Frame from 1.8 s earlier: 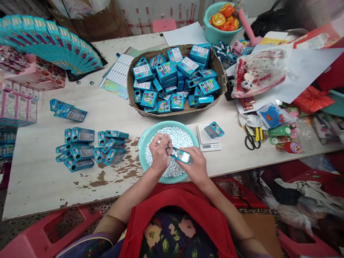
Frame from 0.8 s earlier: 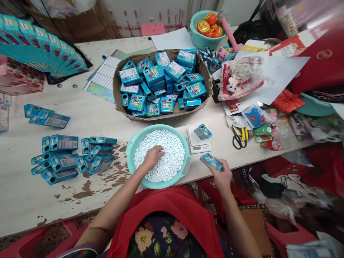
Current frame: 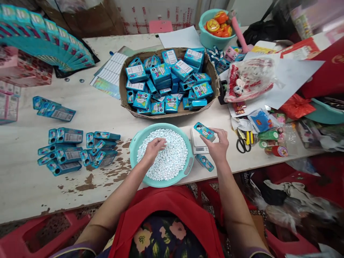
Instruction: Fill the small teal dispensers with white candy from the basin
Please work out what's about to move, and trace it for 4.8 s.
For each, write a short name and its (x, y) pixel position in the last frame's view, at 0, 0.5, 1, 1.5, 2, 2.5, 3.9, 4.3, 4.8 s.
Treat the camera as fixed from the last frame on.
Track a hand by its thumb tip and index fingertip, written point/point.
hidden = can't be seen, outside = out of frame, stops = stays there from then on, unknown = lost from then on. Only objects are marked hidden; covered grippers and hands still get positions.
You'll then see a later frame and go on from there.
small teal candy dispenser: (205, 163) (205, 163) (205, 163) (205, 163) (205, 163) (205, 163) (213, 149) (207, 134) (207, 134)
small teal candy dispenser: (205, 131) (187, 143) (208, 137) (206, 136) (206, 136) (206, 136) (113, 156) stops
left hand: (165, 140)/(167, 141) (170, 136)/(172, 136) (161, 142)/(163, 146) (163, 144)/(164, 146) (181, 142)/(180, 143) (202, 131)/(205, 131) (114, 164)/(111, 169) (111, 160)/(104, 162) (154, 150)/(153, 152)
right hand: (202, 137)/(207, 130) (188, 146)/(190, 137) (208, 140)/(214, 134) (222, 158)/(223, 156) (217, 167)/(215, 163) (217, 167)/(215, 165) (212, 151)/(217, 146) (216, 142)/(223, 136) (219, 157)/(220, 155)

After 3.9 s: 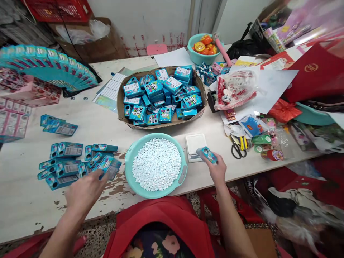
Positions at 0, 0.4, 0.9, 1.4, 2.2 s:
small teal candy dispenser: (207, 156) (200, 142) (200, 142) (202, 143) (170, 156)
left hand: (109, 174)/(106, 180) (108, 171)/(101, 173) (149, 160)/(148, 162) (152, 166)/(154, 168) (146, 162)/(147, 162)
right hand: (205, 158)/(210, 153) (209, 149)/(215, 143) (214, 164)/(216, 162) (201, 148)/(207, 143) (169, 161)/(172, 152)

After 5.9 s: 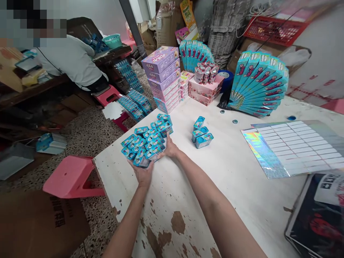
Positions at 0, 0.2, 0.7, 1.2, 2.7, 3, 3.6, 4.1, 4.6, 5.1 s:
bunch of teal candy dispensers: (147, 141) (145, 142) (154, 144) stops
right hand: (156, 159)/(169, 131) (161, 160)/(174, 141) outside unknown

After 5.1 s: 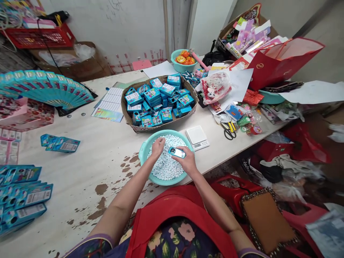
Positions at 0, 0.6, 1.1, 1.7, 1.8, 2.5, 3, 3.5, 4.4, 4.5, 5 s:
small teal candy dispenser: (177, 153) (222, 161) (201, 157) (171, 153) (171, 154) (172, 150) (170, 150) (173, 150) (197, 137) (203, 132) (200, 128)
small teal candy dispenser: hidden hidden hidden hidden hidden hidden hidden hidden (154, 118) (155, 116) (165, 111)
left hand: (165, 140)/(166, 141) (162, 144)/(163, 147) (163, 142)/(163, 144) (161, 136)/(161, 139) (161, 135)/(161, 138) (166, 133)/(166, 139) (161, 131)/(162, 137) (161, 130)/(161, 136) (160, 123)/(159, 122) (163, 118)/(161, 113) (165, 114)/(162, 113)
right hand: (173, 155)/(176, 148) (217, 162)/(222, 156) (196, 159)/(201, 152) (169, 156)/(169, 150) (169, 156)/(169, 149) (169, 153)/(170, 147) (167, 152)/(168, 146) (168, 152)/(171, 146) (193, 137)/(197, 133) (198, 132)/(203, 129) (198, 128)/(205, 123)

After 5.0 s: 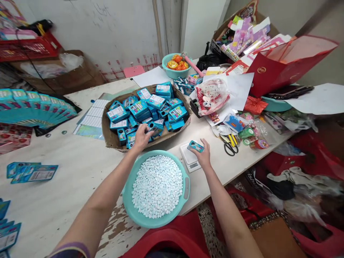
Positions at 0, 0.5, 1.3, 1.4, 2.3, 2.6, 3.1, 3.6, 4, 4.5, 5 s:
small teal candy dispenser: (152, 129) (169, 187) (181, 208) (177, 204) (160, 190) (159, 187) (161, 189) (164, 187) (169, 190) (171, 192) (161, 192)
left hand: (153, 132)/(149, 132) (171, 186)/(170, 176) (157, 178)/(155, 182) (153, 176)/(152, 180) (146, 169)/(147, 174) (147, 169)/(149, 174) (148, 169)/(150, 173) (153, 169)/(156, 173) (159, 172)/(158, 168) (157, 173)/(156, 177) (145, 172)/(146, 170)
right hand: (193, 148)/(201, 140) (164, 199)/(179, 171) (179, 206)/(182, 194) (173, 203)/(178, 190) (156, 194)/(161, 184) (156, 192)/(161, 182) (158, 191)/(163, 181) (160, 190)/(164, 181) (167, 194)/(172, 182) (170, 195)/(175, 185) (162, 194)/(162, 185)

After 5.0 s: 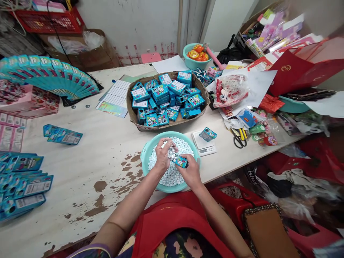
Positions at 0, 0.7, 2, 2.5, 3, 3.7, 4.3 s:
small teal candy dispenser: (208, 135) (208, 135) (208, 135) (208, 135) (208, 135) (191, 146) (196, 143)
small teal candy dispenser: (180, 161) (180, 160) (179, 158) (202, 169) (207, 167) hidden hidden
left hand: (171, 141)/(169, 141) (174, 138)/(171, 143) (161, 131)/(164, 141) (171, 144)/(172, 148) (178, 143)/(177, 143) (171, 127)/(175, 137) (176, 137)/(175, 139)
right hand: (179, 164)/(180, 157) (179, 163)/(181, 156) (178, 164)/(183, 155) (206, 172)/(210, 163) (207, 164)/(212, 158) (192, 149)/(194, 141) (197, 145)/(200, 139)

